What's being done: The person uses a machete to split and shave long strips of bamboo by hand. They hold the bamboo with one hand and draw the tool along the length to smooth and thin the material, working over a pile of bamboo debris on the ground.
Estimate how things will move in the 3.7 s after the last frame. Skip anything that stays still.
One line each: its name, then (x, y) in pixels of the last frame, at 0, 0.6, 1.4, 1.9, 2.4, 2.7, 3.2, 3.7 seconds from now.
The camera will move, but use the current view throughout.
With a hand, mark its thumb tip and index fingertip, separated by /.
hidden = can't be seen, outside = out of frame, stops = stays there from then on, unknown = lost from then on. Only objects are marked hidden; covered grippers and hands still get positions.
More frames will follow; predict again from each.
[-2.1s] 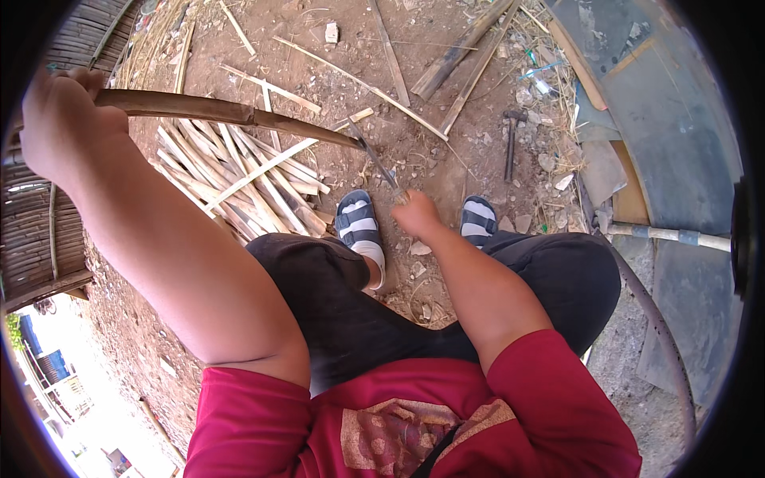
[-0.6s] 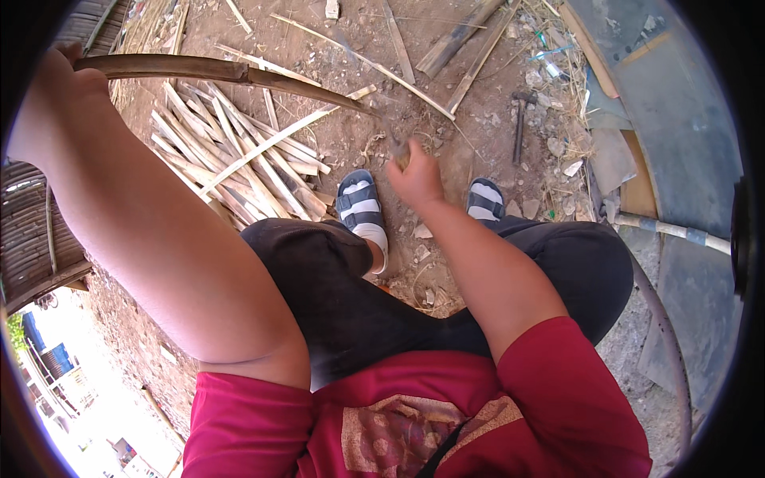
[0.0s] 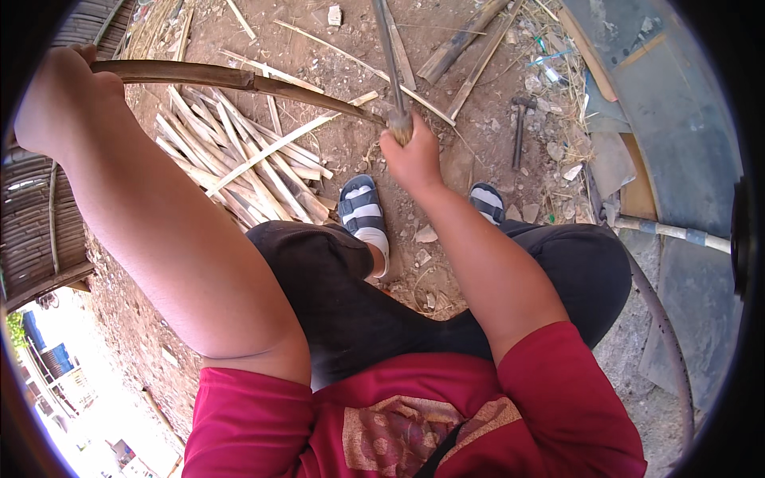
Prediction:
long brown bamboo strip: (222, 76) (226, 73) (224, 75) (222, 78) (226, 75) (222, 81) (220, 68) (235, 57)
machete: (392, 72) (391, 66) (367, 85) (386, 142) (388, 79) (386, 142) (400, 114) (414, 75)
right hand: (383, 138)/(393, 128) (383, 131)/(393, 124) (366, 146)/(369, 145) (399, 189)/(406, 184) (382, 133)/(395, 120) (404, 187)/(413, 178) (410, 152)/(418, 156) (403, 123)/(408, 130)

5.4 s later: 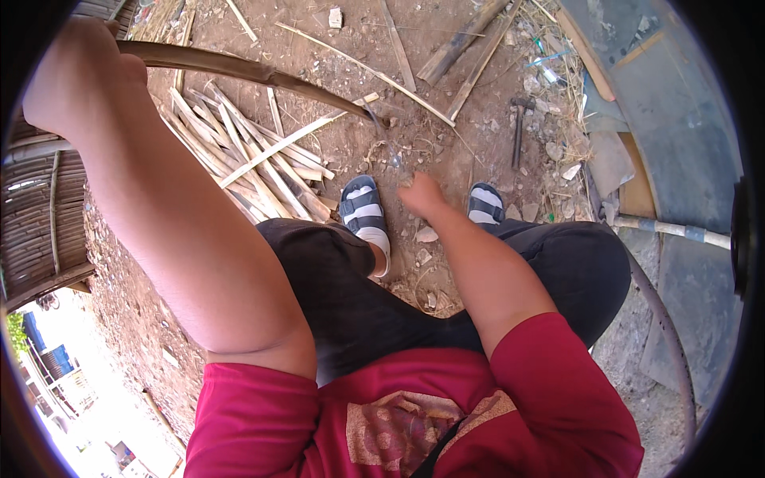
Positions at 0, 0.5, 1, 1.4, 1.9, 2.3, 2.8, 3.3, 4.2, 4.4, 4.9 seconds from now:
long brown bamboo strip: hidden (230, 77) (228, 83) (228, 83) (226, 86) (223, 91) (226, 76) (220, 80) (222, 87) stops
machete: (388, 145) (378, 68) (387, 140) (382, 86) (396, 123) (382, 149) (393, 132) (401, 69) (399, 63) (399, 159) (391, 71)
right hand: (397, 184)/(410, 174) (392, 129)/(403, 117) (402, 183)/(408, 182) (385, 152)/(397, 138) (413, 157)/(421, 151) (403, 194)/(413, 183) (408, 164)/(417, 163) (405, 112)/(421, 104) (395, 121)/(407, 107) (408, 191)/(417, 185) (385, 128)/(396, 119)

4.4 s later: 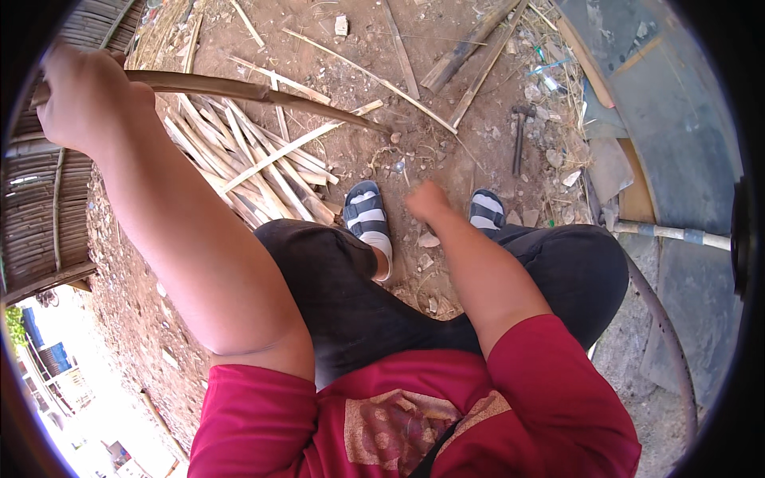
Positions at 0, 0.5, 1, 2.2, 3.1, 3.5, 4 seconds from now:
long brown bamboo strip: (239, 90) (240, 86) (213, 87) (254, 41) (268, 46) (266, 54) (266, 54)
machete: (403, 165) (397, 78) (310, 54) (453, 13) (372, 103) (342, 104) (348, 100)
right hand: (412, 196)/(420, 191) (390, 134)/(401, 125) (321, 141)/(335, 114) (473, 100)/(491, 77) (397, 169)/(416, 153) (381, 180)/(407, 153) (384, 177)/(406, 155)

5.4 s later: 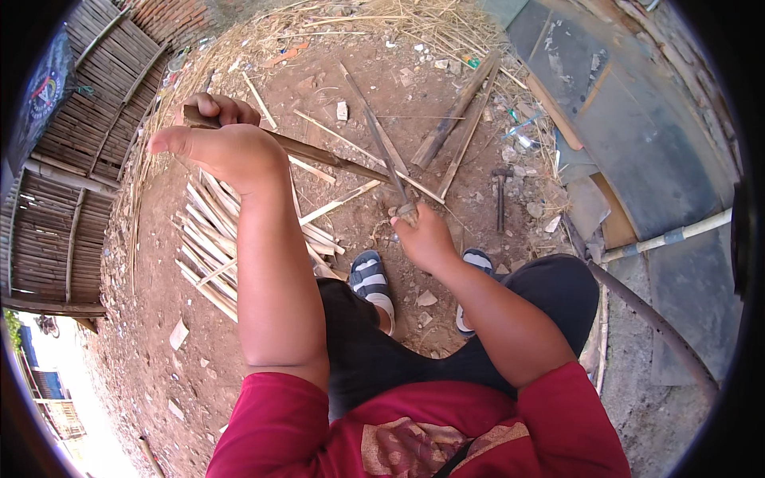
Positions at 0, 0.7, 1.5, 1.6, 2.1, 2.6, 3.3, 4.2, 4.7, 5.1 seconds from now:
long brown bamboo strip: (301, 148) (292, 147) (307, 151) (312, 148) (320, 146) (312, 153) (302, 143) (296, 143) (308, 142) (304, 141)
machete: (388, 165) (372, 141) (379, 159) (367, 159) (381, 179) (393, 198) (399, 194) (352, 170) (352, 169) (373, 161)
left hand: (138, 158)/(215, 113) (129, 130)/(207, 113) (166, 104)/(206, 127) (178, 97)/(214, 122) (189, 92)/(219, 118) (164, 106)/(199, 131) (159, 94)/(186, 115) (157, 100)/(174, 120) (161, 92)/(185, 112) (159, 92)/(184, 108)
right hand: (391, 220)/(408, 216) (385, 214)/(399, 199) (390, 223)/(404, 208) (386, 226)/(399, 209) (391, 233)/(403, 219) (395, 239)/(405, 231) (404, 232)/(413, 223) (380, 224)/(389, 203) (378, 222)/(386, 206) (386, 221)/(395, 206)

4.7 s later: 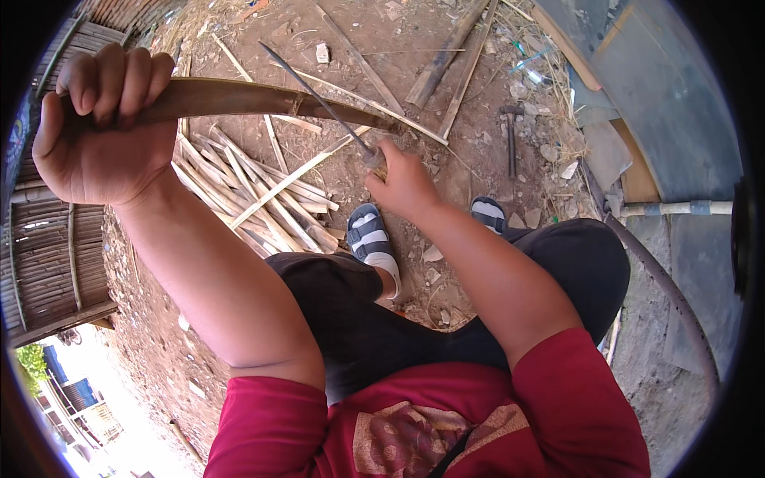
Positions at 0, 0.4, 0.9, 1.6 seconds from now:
long brown bamboo strip: (249, 98) (245, 98) (235, 99) (229, 105)
machete: (335, 116) (360, 103) (366, 110) (342, 127)
left hand: (46, 115)/(80, 118) (48, 113)/(80, 113) (53, 103)/(82, 92) (64, 98)/(87, 90)
right hand: (371, 175)/(380, 155) (381, 172)/(392, 154) (385, 173)/(399, 155) (373, 178)/(382, 152)

